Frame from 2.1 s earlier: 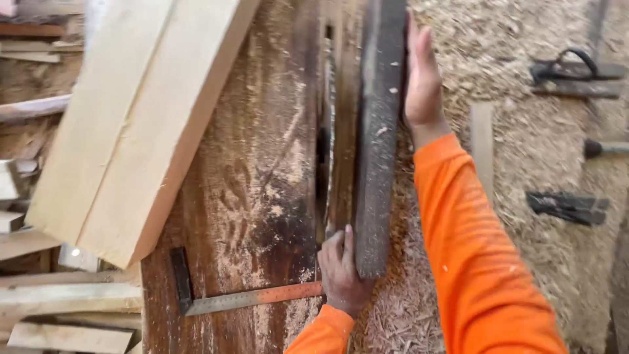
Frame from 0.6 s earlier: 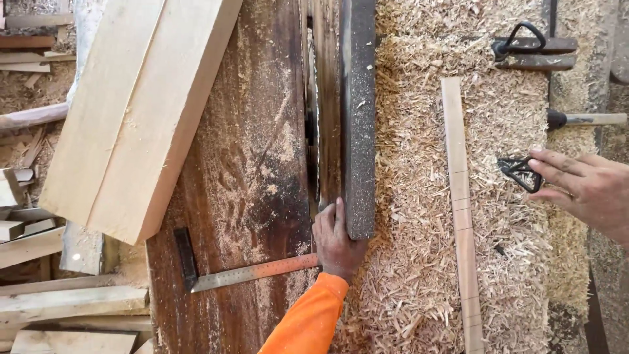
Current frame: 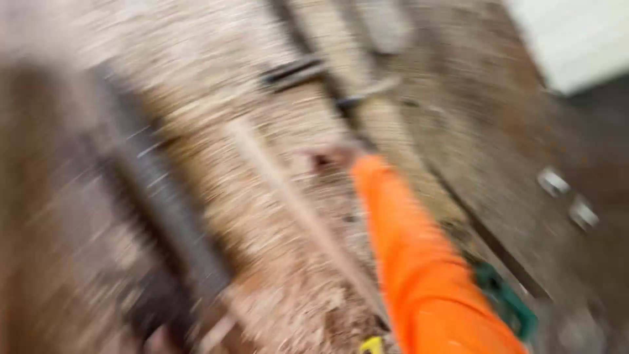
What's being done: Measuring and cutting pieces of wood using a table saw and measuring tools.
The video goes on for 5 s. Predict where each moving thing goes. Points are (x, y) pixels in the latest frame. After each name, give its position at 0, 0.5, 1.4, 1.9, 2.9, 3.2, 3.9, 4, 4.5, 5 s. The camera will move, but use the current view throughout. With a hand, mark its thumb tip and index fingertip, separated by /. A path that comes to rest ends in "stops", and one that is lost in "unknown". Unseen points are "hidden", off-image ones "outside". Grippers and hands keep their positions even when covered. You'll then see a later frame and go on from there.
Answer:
black clamp screw with loop handle: (324, 159) (323, 162) (323, 162) (323, 162) (323, 162) (323, 162) (331, 167) (331, 167) (351, 134) (351, 134)
black clamp screw with loop handle: (273, 77) (273, 77) (247, 81) (257, 86) (239, 92) (243, 90) (249, 90) stops
right hand: (314, 147)/(320, 152) (278, 114)/(284, 124) (234, 92)/(251, 79) (248, 34)/(261, 62) (236, 84)/(251, 88) (236, 72)/(266, 84) (325, 130)/(331, 150) (326, 125)/(331, 145) outside outside

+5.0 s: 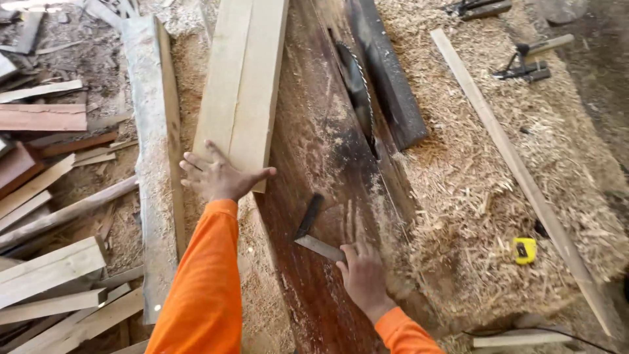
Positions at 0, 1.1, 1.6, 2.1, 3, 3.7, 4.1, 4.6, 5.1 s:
thick pale wooden plank: (244, 79) hidden hidden (322, 244) (334, 250) (369, 271) (437, 321) (435, 277) (435, 266)
metal try square with black handle: (322, 248) (586, 249) stops
right hand: (338, 262)/(345, 248) outside outside (575, 281)/(567, 273) unknown

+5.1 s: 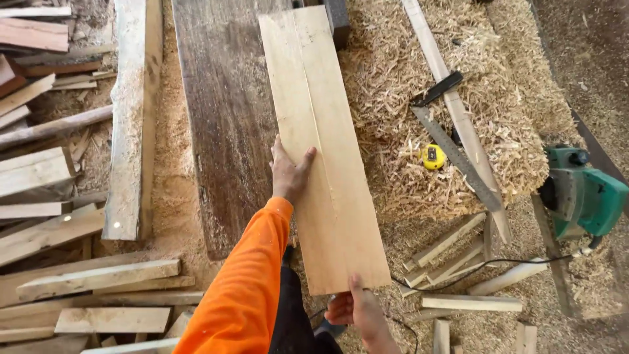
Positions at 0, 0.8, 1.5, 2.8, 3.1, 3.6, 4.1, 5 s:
thick pale wooden plank: (322, 148) (310, 90) (303, 48) outside outside outside outside outside
left hand: (313, 149)/(273, 135) (306, 101)/(270, 92) (303, 59)/(268, 56) (287, 109)/(273, 101) (259, 127)/(243, 109) (242, 109)/(225, 94) (238, 101)/(222, 88) (248, 108)/(234, 94)
right hand: (356, 273)/(333, 295) (351, 217)/(331, 240) (348, 166)/(329, 187) (320, 105)/(303, 123) (310, 79)/(295, 102) (307, 47)/(292, 71) (298, 17)/(285, 40) outside

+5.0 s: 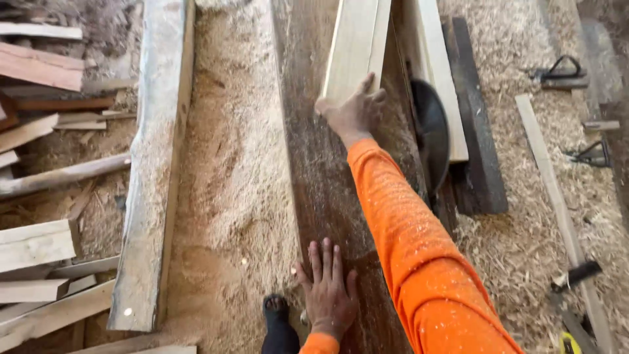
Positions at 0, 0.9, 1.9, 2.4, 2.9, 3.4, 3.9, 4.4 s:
thick pale wooden plank: (359, 34) (404, 349) outside stops
yellow tape measure: (569, 344) (524, 340) outside outside outside outside outside outside
left hand: (352, 277)/(333, 251) outside outside outside outside outside outside outside
right hand: (323, 109)/(379, 78) outside outside outside unknown

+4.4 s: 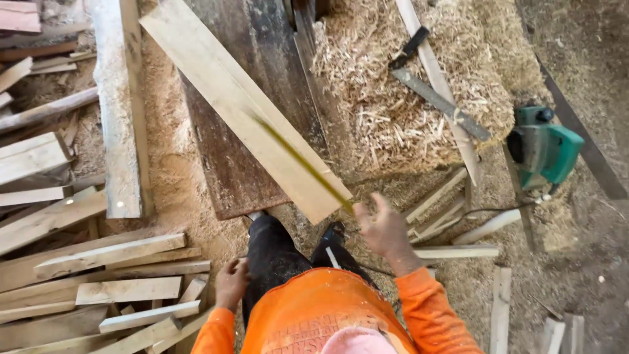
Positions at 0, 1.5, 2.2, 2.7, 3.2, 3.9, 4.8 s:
thick pale wooden plank: (248, 108) (309, 152) (314, 131) (323, 137) (322, 127) (303, 92) (287, 55)
yellow tape measure: (362, 216) (421, 137) stops
left hand: (247, 257)/(243, 257) (298, 172)/(276, 151) (324, 141)/(292, 122) (324, 143)/(292, 124) (323, 132)/(292, 115) (316, 113)/(285, 97) (307, 78)/(278, 66)
right hand: (361, 203)/(380, 192) (355, 252)/(358, 242) (372, 227)/(370, 224) (371, 231)/(373, 229) (351, 240)/(334, 264) (344, 216)/(333, 244) (335, 176)/(325, 201)

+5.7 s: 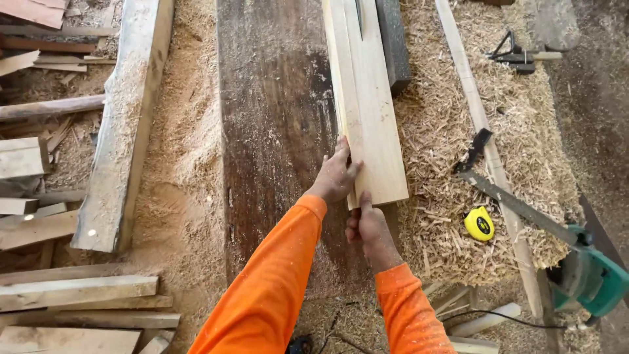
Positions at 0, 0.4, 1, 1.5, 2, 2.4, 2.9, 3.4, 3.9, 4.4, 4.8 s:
thick pale wooden plank: (364, 79) (356, 54) (354, 26) (348, 4) outside outside outside outside outside (293, 128) (317, 193)
left hand: (358, 159)/(338, 135) (336, 168)/(323, 147) (311, 177)/(302, 156) (284, 153)/(273, 134) (289, 151)/(274, 130) (291, 150)/(275, 128) (293, 152)/(275, 129) (299, 176)/(281, 156) (288, 160)/(275, 141) (235, 266)/(226, 249) (276, 289)/(266, 270)
right hand: (367, 193)/(354, 215) (364, 164)/(350, 183) (358, 110)/(348, 129) (352, 75)/(340, 95) (343, 68)/(325, 81) (342, 58)/(325, 71) (336, 29)/(321, 43) outside (275, 59)/(307, 32) (292, 242)/(324, 203) (336, 313)/(351, 264)

